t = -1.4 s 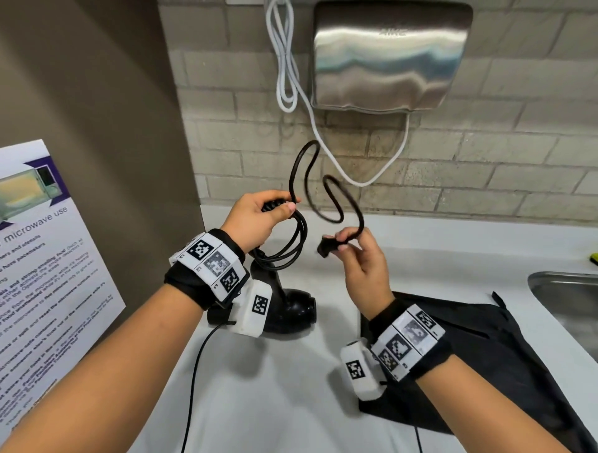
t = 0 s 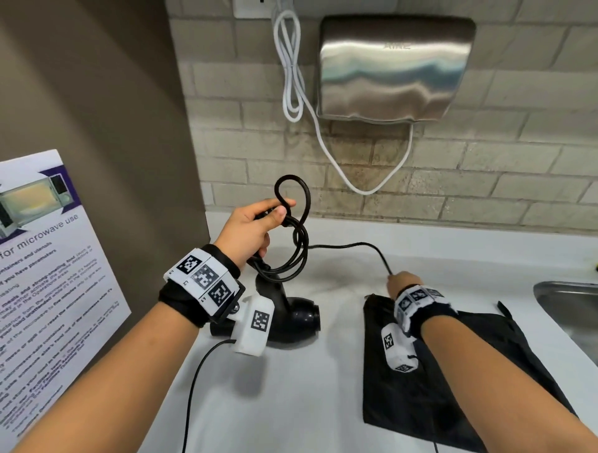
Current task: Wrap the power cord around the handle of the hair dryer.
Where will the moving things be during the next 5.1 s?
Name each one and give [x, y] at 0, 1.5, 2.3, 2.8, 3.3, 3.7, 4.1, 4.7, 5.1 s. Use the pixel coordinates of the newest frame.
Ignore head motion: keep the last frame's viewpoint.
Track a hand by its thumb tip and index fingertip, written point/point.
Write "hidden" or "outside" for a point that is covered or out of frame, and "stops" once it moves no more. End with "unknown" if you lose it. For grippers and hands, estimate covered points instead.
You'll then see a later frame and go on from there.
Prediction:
black power cord with plug: [295, 238] [296, 241] [294, 248] [297, 251] stops
left hand: [283, 207]/[294, 200] [295, 215]/[302, 210] [292, 208]/[306, 207] [301, 212]/[309, 213] [307, 227]/[311, 216] [313, 226]/[313, 212] [307, 227]/[312, 219] [297, 216]/[302, 214] [296, 217]/[303, 216]
right hand: [390, 274]/[390, 276] [331, 208]/[317, 204] [311, 231]/[309, 234] [310, 264]/[291, 225] [328, 203]/[323, 210] [320, 191]/[315, 199] [320, 187]/[316, 196] [358, 281]/[349, 278] [319, 304]/[314, 301]

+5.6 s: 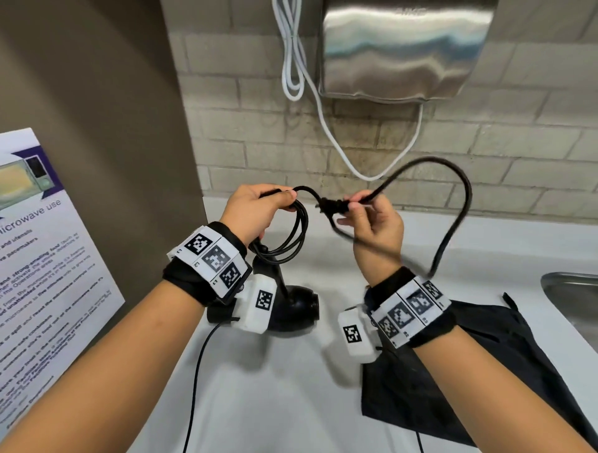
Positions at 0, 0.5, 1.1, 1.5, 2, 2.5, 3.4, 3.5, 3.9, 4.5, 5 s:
black hair dryer: [282, 306] [283, 310] [278, 310] [278, 308] [278, 311] [281, 312] [277, 311] [278, 313] [279, 313] [275, 313] [276, 318]
black power cord with plug: [301, 222] [301, 233] [287, 233] [290, 227] [294, 232] [298, 233] [293, 242] [295, 244] [294, 245] [299, 241] [306, 248]
left hand: [292, 189]/[297, 190] [290, 184]/[295, 187] [272, 183]/[284, 189] [276, 187]/[287, 196] [287, 193]/[294, 194] [291, 192]/[300, 193] [294, 201]/[301, 197] [296, 202]/[302, 197] [310, 209]/[309, 209] [308, 215]/[310, 208] [317, 223]/[325, 221]
right hand: [349, 203]/[348, 201] [312, 224]/[313, 221] [320, 228]/[322, 224] [384, 237]/[382, 240] [309, 210]/[291, 209] [307, 226]/[295, 231] [305, 205]/[303, 199] [296, 213]/[303, 205] [292, 225]/[285, 209] [319, 193]/[324, 208] [327, 194]/[329, 204]

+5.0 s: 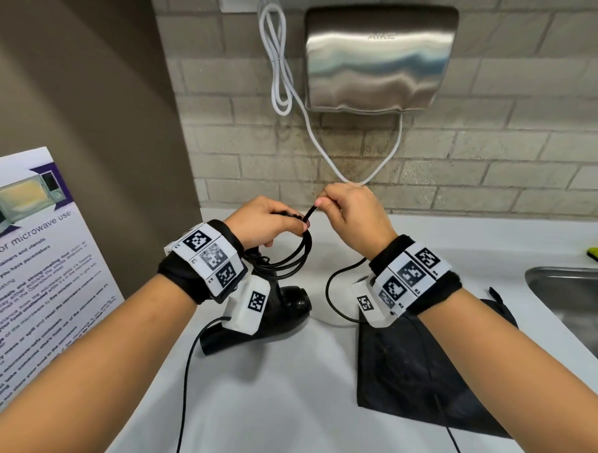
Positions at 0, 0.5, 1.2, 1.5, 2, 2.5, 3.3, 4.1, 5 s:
black power cord with plug: [297, 247] [305, 242] [295, 229] [297, 227] [300, 230] [293, 239] [295, 241] [300, 242] [302, 241]
left hand: [306, 224]/[313, 221] [310, 217]/[312, 214] [294, 204]/[292, 200] [297, 204]/[297, 201] [301, 211]/[306, 210] [288, 205]/[293, 199] [288, 202]/[295, 205] [305, 208]/[303, 203] [290, 203]/[299, 207]
right hand: [314, 196]/[317, 206] [386, 309]/[374, 297] [339, 229]/[340, 222] [298, 236]/[301, 224] [295, 229]/[292, 206] [391, 266]/[391, 269] [359, 235]/[348, 242] [326, 209]/[325, 219] [331, 257]/[331, 256]

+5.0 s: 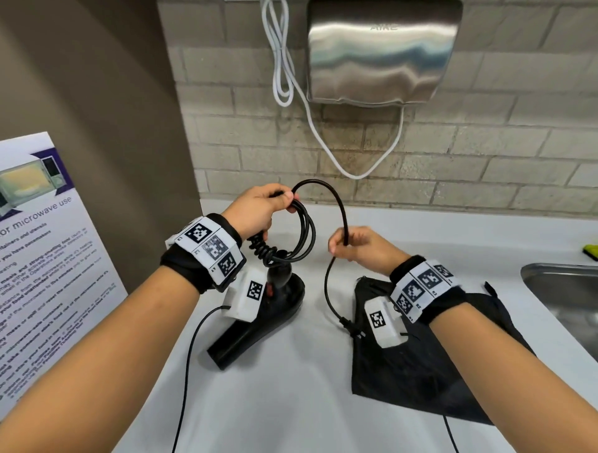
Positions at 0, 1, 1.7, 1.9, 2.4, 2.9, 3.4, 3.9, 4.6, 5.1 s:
black power cord with plug: [301, 232] [307, 230] [310, 222] [307, 220] [302, 228] [309, 231] [310, 239] [309, 238] [316, 242] [310, 230]
left hand: [289, 194]/[299, 198] [299, 198]/[301, 201] [305, 200]/[311, 201] [297, 191]/[309, 170] [285, 186]/[302, 181] [305, 195]/[318, 185] [308, 197]/[321, 200] [315, 211]/[319, 203] [324, 222]/[332, 202] [306, 199]/[312, 199]
right hand: [330, 248]/[329, 247] [350, 234]/[343, 232] [300, 219]/[312, 199] [295, 222]/[295, 213] [381, 269]/[383, 270] [331, 190]/[327, 188] [317, 220]/[322, 218] [305, 234]/[294, 251] [330, 179]/[333, 194] [328, 254]/[330, 257]

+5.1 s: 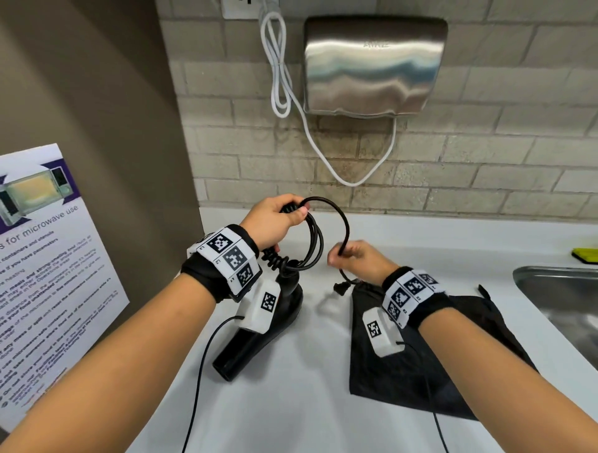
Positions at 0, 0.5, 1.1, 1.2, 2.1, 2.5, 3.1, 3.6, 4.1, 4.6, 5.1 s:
black power cord with plug: [308, 235] [300, 232] [314, 229] [307, 233] [302, 238] [305, 246] [309, 243] [315, 241] [320, 246] [305, 234] [305, 227]
left hand: [305, 205]/[311, 205] [288, 196]/[297, 194] [301, 197]/[307, 197] [303, 199]/[309, 199] [289, 198]/[304, 197] [303, 192]/[310, 199] [313, 219]/[316, 207] [318, 215]/[318, 211] [325, 228]/[330, 211] [297, 205]/[302, 199] [295, 197]/[300, 191]
right hand: [326, 259]/[328, 261] [366, 299]/[359, 302] [323, 211]/[321, 206] [311, 224]/[313, 214] [352, 251]/[348, 265] [349, 278]/[335, 276] [310, 254]/[302, 242] [340, 199]/[336, 190] [333, 191]/[328, 185] [366, 255]/[364, 265] [339, 219]/[347, 224]

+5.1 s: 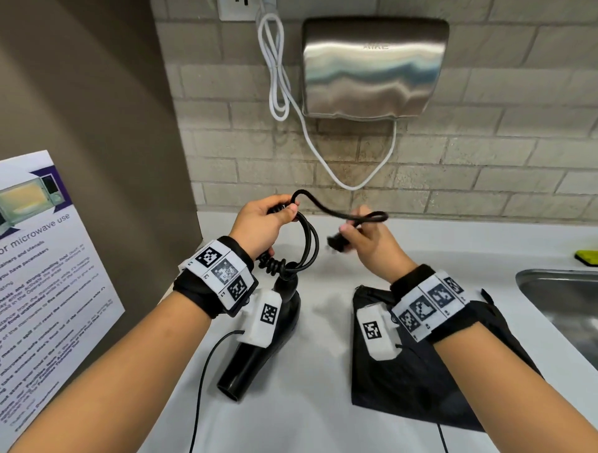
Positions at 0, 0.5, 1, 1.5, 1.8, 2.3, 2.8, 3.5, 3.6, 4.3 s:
black power cord with plug: [305, 234] [309, 246] [304, 247] [301, 247] [304, 243] [312, 247] [321, 261] [311, 243] [311, 240] [315, 246]
left hand: [294, 203]/[299, 197] [313, 213]/[322, 209] [292, 208]/[306, 205] [308, 214]/[306, 208] [308, 226]/[307, 209] [318, 228]/[314, 215] [328, 242]/[332, 226] [308, 210]/[308, 208] [303, 209]/[305, 205] [317, 223]/[324, 208]
right hand: [340, 225]/[348, 230] [309, 236]/[314, 216] [353, 256]/[355, 271] [331, 294]/[323, 290] [347, 237]/[344, 246] [331, 216]/[330, 227] [329, 193]/[326, 203] [334, 285]/[332, 282] [341, 265]/[340, 262] [312, 234]/[311, 202]

